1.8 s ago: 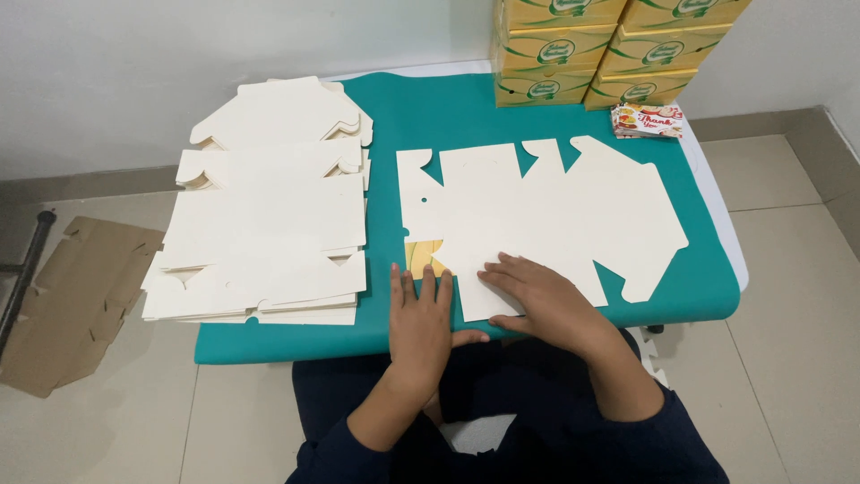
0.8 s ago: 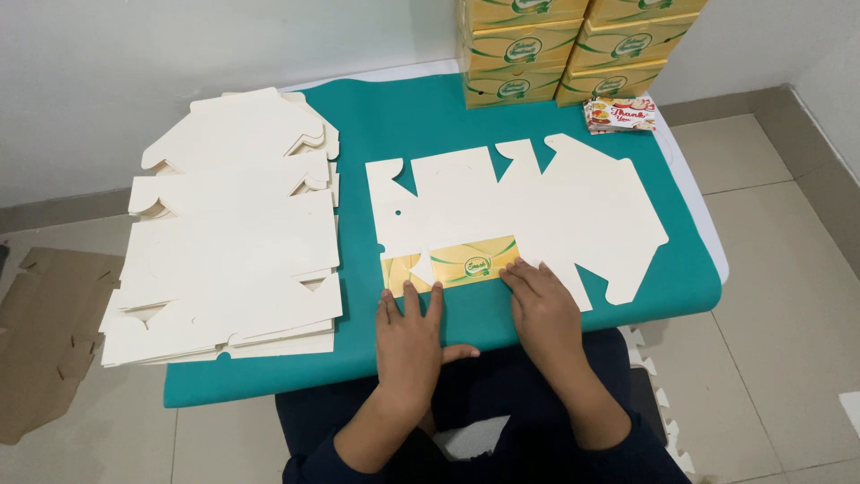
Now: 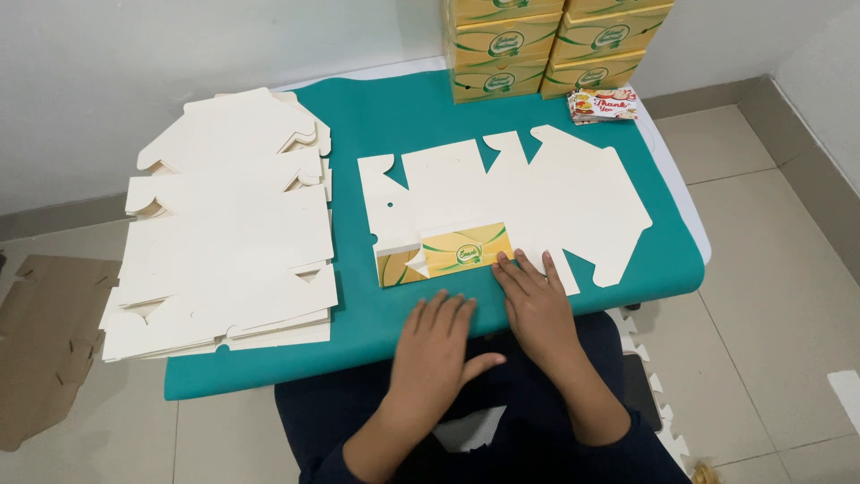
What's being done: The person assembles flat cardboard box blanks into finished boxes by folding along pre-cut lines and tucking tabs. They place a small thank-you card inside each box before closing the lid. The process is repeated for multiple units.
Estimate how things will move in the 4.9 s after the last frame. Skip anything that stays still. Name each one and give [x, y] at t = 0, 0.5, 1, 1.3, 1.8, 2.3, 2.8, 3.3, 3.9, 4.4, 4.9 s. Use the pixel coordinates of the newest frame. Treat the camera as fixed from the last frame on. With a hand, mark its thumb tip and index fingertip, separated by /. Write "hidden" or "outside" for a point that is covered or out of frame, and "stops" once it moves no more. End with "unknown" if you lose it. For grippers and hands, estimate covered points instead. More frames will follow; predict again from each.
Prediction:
yellow and white cardboard box blank: [500, 212] [499, 211] [498, 210] [499, 208] [499, 208] [498, 210] [499, 209] [497, 211] [499, 211] [502, 212] [490, 228]
left hand: [502, 357]/[469, 298] [544, 336]/[510, 261] [561, 332]/[518, 261] [559, 328]/[518, 261] [557, 332]/[516, 261] [559, 327]/[516, 261] [560, 333]/[516, 262] [558, 332]/[517, 260] [556, 337]/[517, 261] [550, 340]/[520, 265] [489, 312]/[476, 286]
right hand: [507, 289]/[492, 266] [551, 288]/[550, 249] [532, 259]/[532, 251] [536, 272]/[525, 257] [552, 261]/[544, 250] [597, 285]/[614, 252] [578, 224]/[607, 204] [564, 257]/[564, 240] [619, 238]/[616, 231] [653, 237]/[644, 215] [627, 295]/[623, 289]

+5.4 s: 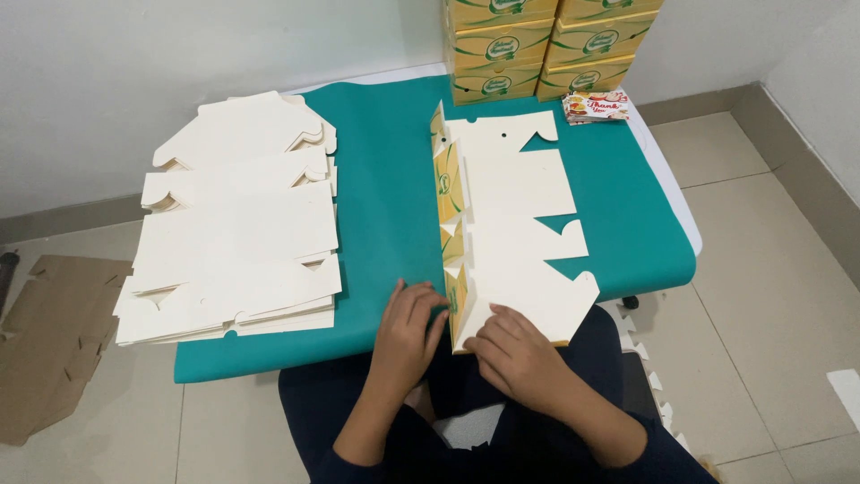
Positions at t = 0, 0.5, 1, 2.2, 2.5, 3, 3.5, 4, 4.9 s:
yellow and white cardboard box blank: [511, 229] [510, 216] [507, 219] [532, 218] [522, 225] stops
left hand: [446, 312]/[443, 302] [480, 341]/[480, 338] [480, 340]/[472, 343] [397, 282]/[392, 259] [404, 284]/[393, 263] [414, 290]/[404, 270] [426, 290]/[402, 270] [422, 292]/[401, 272] [505, 322]/[477, 258]
right hand: [476, 349]/[469, 346] [485, 343]/[484, 337] [524, 329]/[528, 330] [457, 284]/[440, 268] [436, 257]/[429, 230] [415, 284]/[408, 272] [460, 276]/[457, 264] [458, 271]/[453, 263] [502, 312]/[488, 268]

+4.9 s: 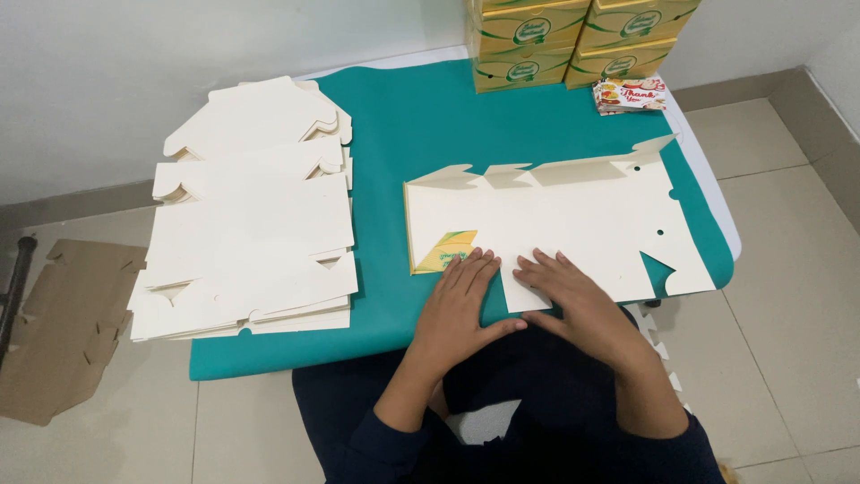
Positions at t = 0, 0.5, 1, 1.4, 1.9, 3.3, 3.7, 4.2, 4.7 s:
yellow and white cardboard box blank: [554, 226] [554, 220] [552, 226] [551, 225] [549, 224] [522, 222] stops
left hand: [529, 330]/[500, 260] [532, 314]/[503, 258] [545, 331]/[503, 262] [544, 333]/[503, 261] [543, 337]/[505, 262] [558, 330]/[525, 263] stops
right hand: [526, 318]/[511, 271] [510, 249]/[513, 224] [529, 280]/[520, 263] [531, 270]/[520, 259] [534, 282]/[525, 257] [561, 239]/[564, 231] [534, 273]/[535, 272] [583, 243]/[587, 249] [544, 278]/[541, 269]

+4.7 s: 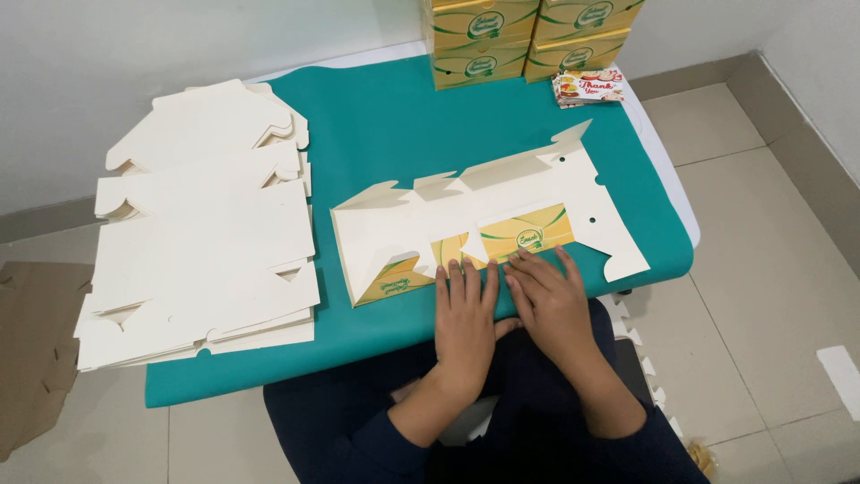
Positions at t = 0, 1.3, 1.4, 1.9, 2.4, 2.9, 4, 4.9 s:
yellow and white cardboard box blank: [485, 219] [476, 218] [476, 217] [463, 191] [442, 151] [432, 146] [425, 151] [428, 143]
left hand: [523, 323]/[493, 264] [529, 327]/[494, 265] [528, 327]/[493, 265] [499, 305]/[461, 242] [484, 198]/[461, 155] [488, 172]/[490, 146] [488, 173]/[489, 164] [426, 183]/[433, 174]
right hand: [510, 276]/[507, 267] [588, 227]/[625, 197] [593, 229]/[631, 197] [583, 224]/[578, 219] [543, 177]/[540, 170] [526, 162]/[525, 150] [513, 169]/[506, 155] [510, 167]/[505, 153]

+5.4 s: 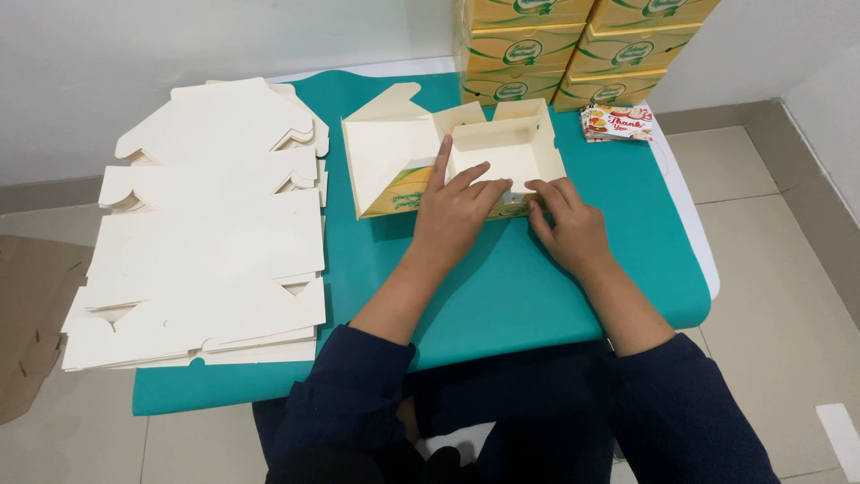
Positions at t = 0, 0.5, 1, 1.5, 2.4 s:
yellow and white cardboard box blank: [454, 156] [463, 156] [480, 158] [493, 168] [507, 198]
left hand: [500, 189]/[507, 184] [517, 196]/[521, 189] [504, 221]/[502, 221] [484, 223]/[480, 226] [496, 227]/[478, 222]
right hand: [532, 202]/[528, 186] [532, 202]/[527, 186] [618, 174]/[600, 156] [629, 177]/[589, 167] [565, 201]/[553, 199]

